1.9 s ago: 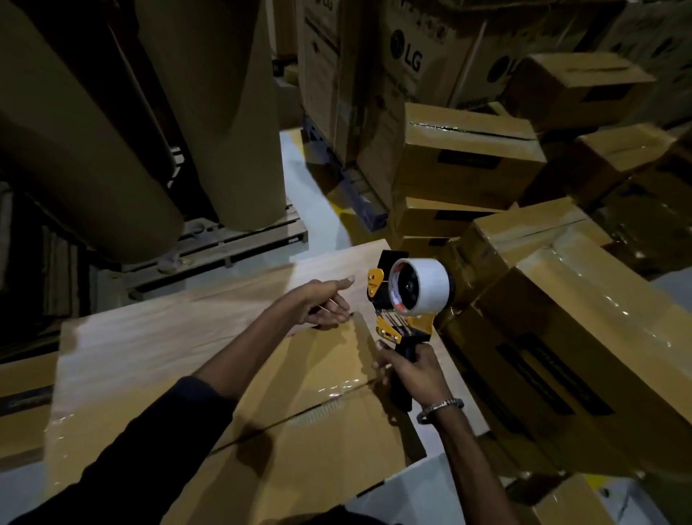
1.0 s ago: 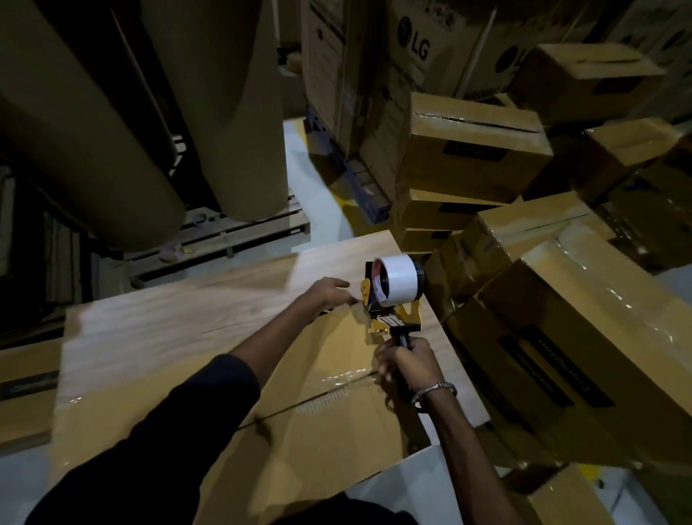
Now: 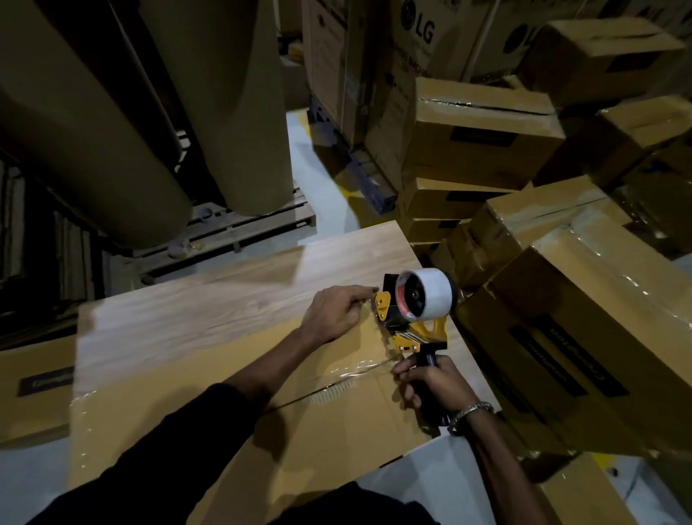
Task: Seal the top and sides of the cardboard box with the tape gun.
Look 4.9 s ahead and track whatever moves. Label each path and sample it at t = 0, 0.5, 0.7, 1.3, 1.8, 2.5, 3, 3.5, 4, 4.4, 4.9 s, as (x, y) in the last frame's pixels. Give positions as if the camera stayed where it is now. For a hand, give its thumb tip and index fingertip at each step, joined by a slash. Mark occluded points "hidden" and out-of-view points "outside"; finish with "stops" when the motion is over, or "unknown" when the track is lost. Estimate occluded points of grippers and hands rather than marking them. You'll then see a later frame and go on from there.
yellow and black tape gun: (415, 325) (427, 348) (429, 348) (438, 371) (454, 398) (462, 419) (472, 452) (481, 478) (473, 489) (484, 473) (450, 372)
left hand: (357, 300)/(378, 290) (371, 296)/(378, 292) (378, 318)/(386, 312) (394, 344)/(395, 340) (401, 351)/(403, 348) (410, 389)/(415, 381) (421, 394)/(423, 392) (433, 415)/(432, 412) (438, 419)/(429, 413) (446, 425)/(433, 415) (425, 420)/(411, 378)
right hand: (406, 377)/(398, 377) (430, 408)/(420, 406) (429, 410)/(416, 406) (443, 437)/(431, 440) (460, 476)/(449, 479) (474, 509)/(463, 514) outside outside outside outside (463, 425)/(478, 426)

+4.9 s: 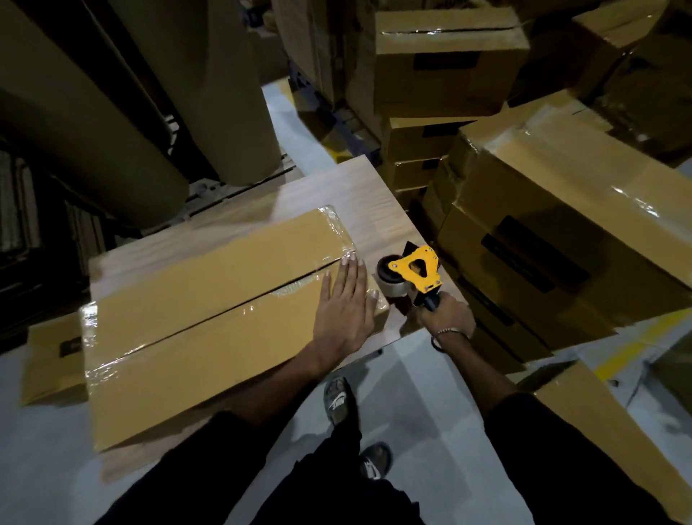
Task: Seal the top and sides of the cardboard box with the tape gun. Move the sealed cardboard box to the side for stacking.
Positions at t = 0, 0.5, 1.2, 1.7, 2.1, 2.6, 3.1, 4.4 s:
brown cardboard box: (229, 320) (229, 320) (229, 320) (229, 320) (229, 320) (242, 310) (235, 314) (531, 318)
left hand: (371, 292)/(359, 261) (337, 298)/(327, 269) (308, 287)/(286, 264) (308, 285)/(287, 265) (203, 340)/(169, 324) (123, 347)/(88, 346) (78, 305)/(82, 303) (387, 311)/(374, 275)
right hand: (420, 308)/(434, 308) (410, 307)/(426, 294) (310, 207)/(323, 194) (354, 261)/(363, 268) (355, 262)/(364, 270) (350, 263)/(360, 274) (345, 260)/(358, 269) outside

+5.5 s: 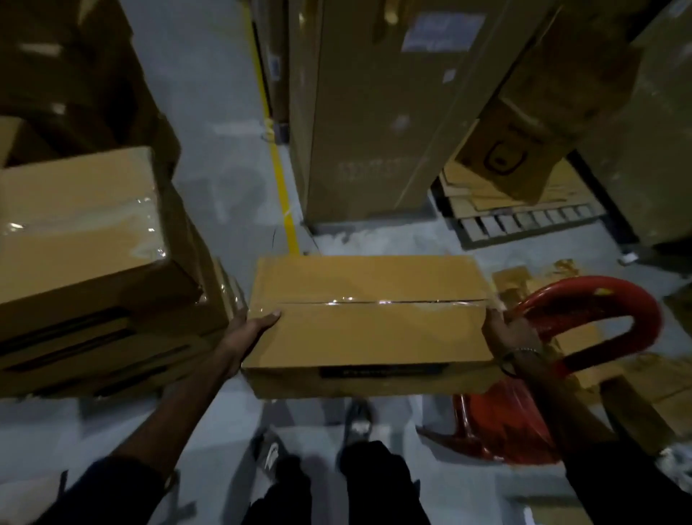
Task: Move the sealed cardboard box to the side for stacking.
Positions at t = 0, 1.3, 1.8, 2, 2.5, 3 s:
brown cardboard box: (373, 319) (329, 272) (339, 287) (339, 287) hidden hidden
left hand: (281, 313)/(274, 310) (290, 302)/(273, 294) (265, 397)/(250, 392) (211, 505)/(197, 502) outside outside
right hand: (494, 303)/(494, 324) (373, 279)/(389, 269) (310, 352)/(315, 332) (247, 440)/(250, 406) outside outside

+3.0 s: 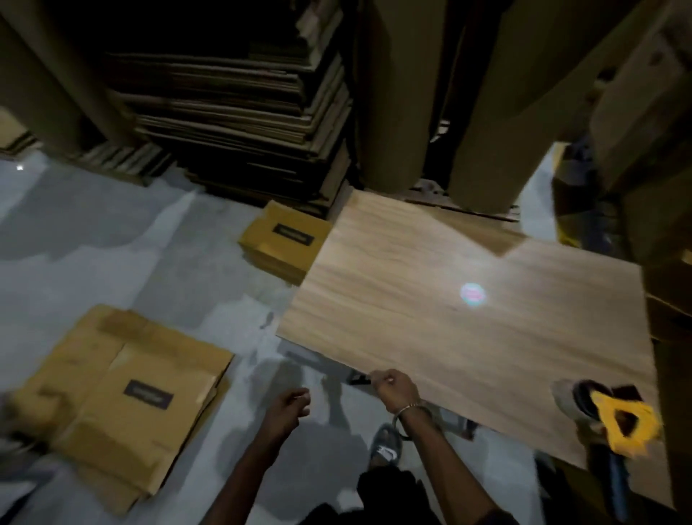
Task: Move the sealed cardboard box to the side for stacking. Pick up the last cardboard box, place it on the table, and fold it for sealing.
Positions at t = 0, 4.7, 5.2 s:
brown cardboard box with black label: (285, 241) (438, 251) (439, 251)
right hand: (374, 384)/(375, 388) (469, 373)/(488, 361) (571, 260)/(613, 278)

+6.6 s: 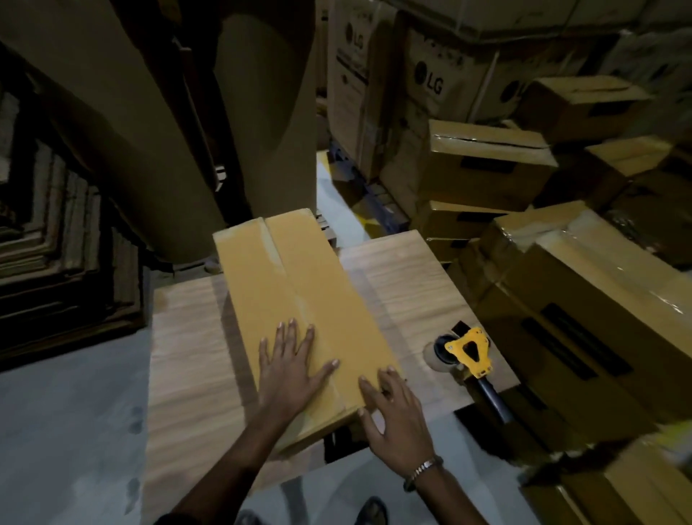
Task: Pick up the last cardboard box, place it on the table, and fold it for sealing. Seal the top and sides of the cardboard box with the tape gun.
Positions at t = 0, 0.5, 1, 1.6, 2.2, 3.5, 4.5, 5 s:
yellow and black tape gun: (467, 354) (468, 353) (466, 348) (405, 317) (386, 326) (329, 257) (279, 215) (275, 217)
left hand: (335, 359)/(309, 323) (331, 360)/(316, 336) (332, 362)/(317, 337) (351, 314)/(358, 312) (299, 343)/(329, 358) (279, 257)/(280, 235) (254, 221)/(254, 206) (250, 219)/(257, 219)
right hand: (364, 409)/(360, 376) (467, 395)/(491, 389) (473, 386)/(482, 387) (438, 373)/(417, 368) (420, 377)/(395, 375) (343, 300)/(329, 298) (269, 235)/(267, 238) (264, 238)/(264, 242)

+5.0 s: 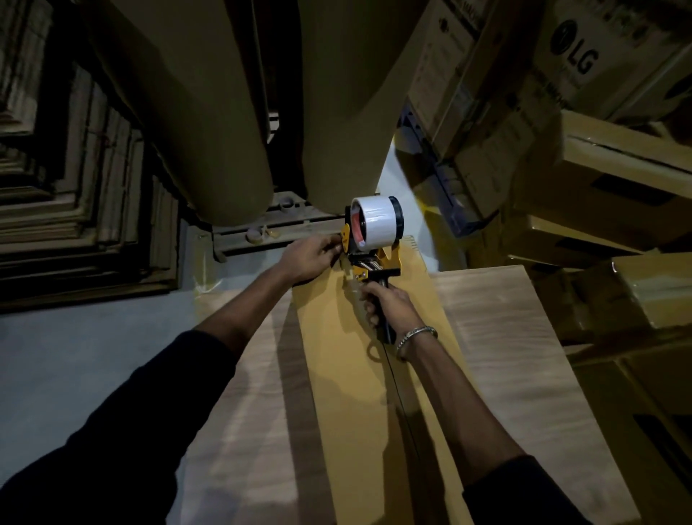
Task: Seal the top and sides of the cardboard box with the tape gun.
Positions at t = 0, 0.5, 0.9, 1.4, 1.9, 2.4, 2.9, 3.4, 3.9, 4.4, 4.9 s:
yellow and black tape gun: (373, 250) (373, 259) (378, 278) (387, 297) (396, 325) (399, 338) (410, 382) (438, 455) (447, 470) outside outside
left hand: (339, 246)/(346, 243) (338, 248)/(344, 246) (350, 245)/(349, 243) (354, 264)/(361, 245) (361, 279)/(368, 248) (366, 313)/(373, 289) (376, 350)/(386, 321) (379, 350)/(385, 317) (391, 418)/(398, 387) (412, 474)/(415, 435) (412, 476)/(418, 443)
right hand: (362, 289)/(360, 295) (369, 297)/(374, 307) (372, 321)/(379, 327) (383, 343)/(389, 352) (391, 370)/(400, 382) (392, 388)/(400, 402) (400, 436)/(409, 453) (421, 508)/outside outside outside outside

